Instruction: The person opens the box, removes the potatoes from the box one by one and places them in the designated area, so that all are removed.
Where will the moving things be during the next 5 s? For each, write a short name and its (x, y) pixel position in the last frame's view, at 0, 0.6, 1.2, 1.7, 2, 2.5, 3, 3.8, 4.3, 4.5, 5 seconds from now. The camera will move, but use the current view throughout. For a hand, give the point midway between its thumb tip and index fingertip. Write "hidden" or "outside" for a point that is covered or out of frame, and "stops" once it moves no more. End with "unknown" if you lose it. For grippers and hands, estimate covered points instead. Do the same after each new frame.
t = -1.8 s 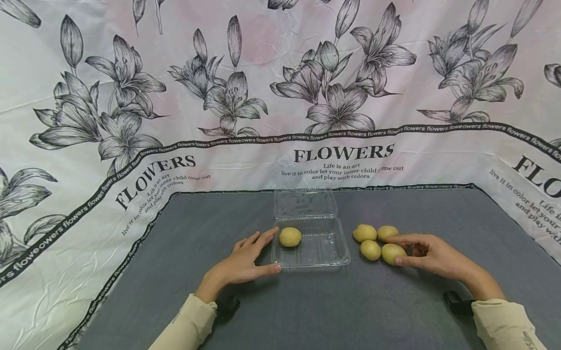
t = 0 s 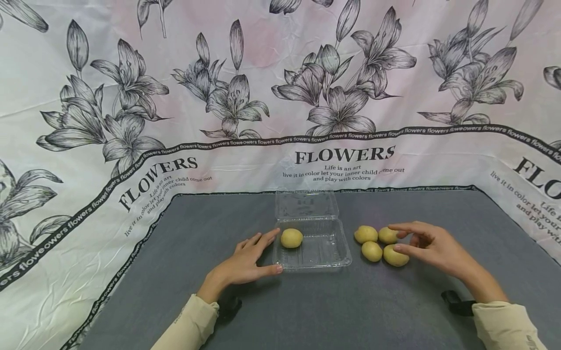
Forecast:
right hand: (395, 237) (384, 240) (370, 241) (364, 241) (357, 241) (350, 242) (339, 242) (320, 238) (314, 237) (311, 237) (304, 236)

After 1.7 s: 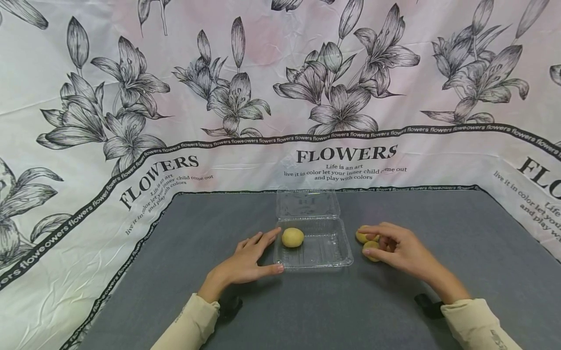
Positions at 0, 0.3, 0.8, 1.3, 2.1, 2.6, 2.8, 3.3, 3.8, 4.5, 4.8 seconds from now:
right hand: (365, 241) (358, 241) (352, 242) (341, 241) (321, 238) (315, 237) (313, 237) (305, 236) (300, 233) (296, 234) (296, 235)

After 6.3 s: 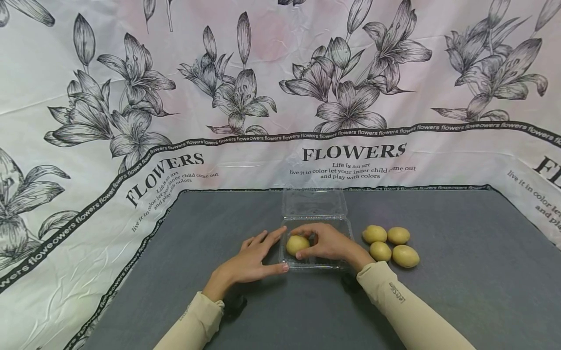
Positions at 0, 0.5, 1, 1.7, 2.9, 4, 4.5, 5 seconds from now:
yellow potato: (298, 245) (298, 247) (298, 247) (298, 247) (297, 247) (302, 242) (307, 240) (317, 235)
right hand: (298, 243) (297, 244) (298, 244) (298, 245) (297, 243) (301, 240) (307, 237) (316, 233)

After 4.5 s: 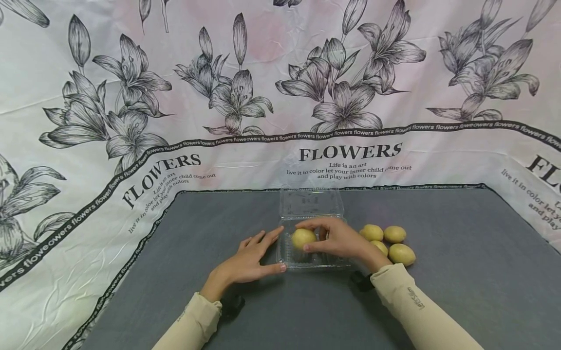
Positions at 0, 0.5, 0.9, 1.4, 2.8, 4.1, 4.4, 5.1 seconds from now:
yellow potato: (304, 239) (313, 235) (318, 235) (327, 235) (361, 236) (411, 236) (419, 238) (424, 246)
right hand: (304, 237) (313, 232) (318, 233) (327, 232) (361, 234) (410, 232) (420, 233) (424, 239)

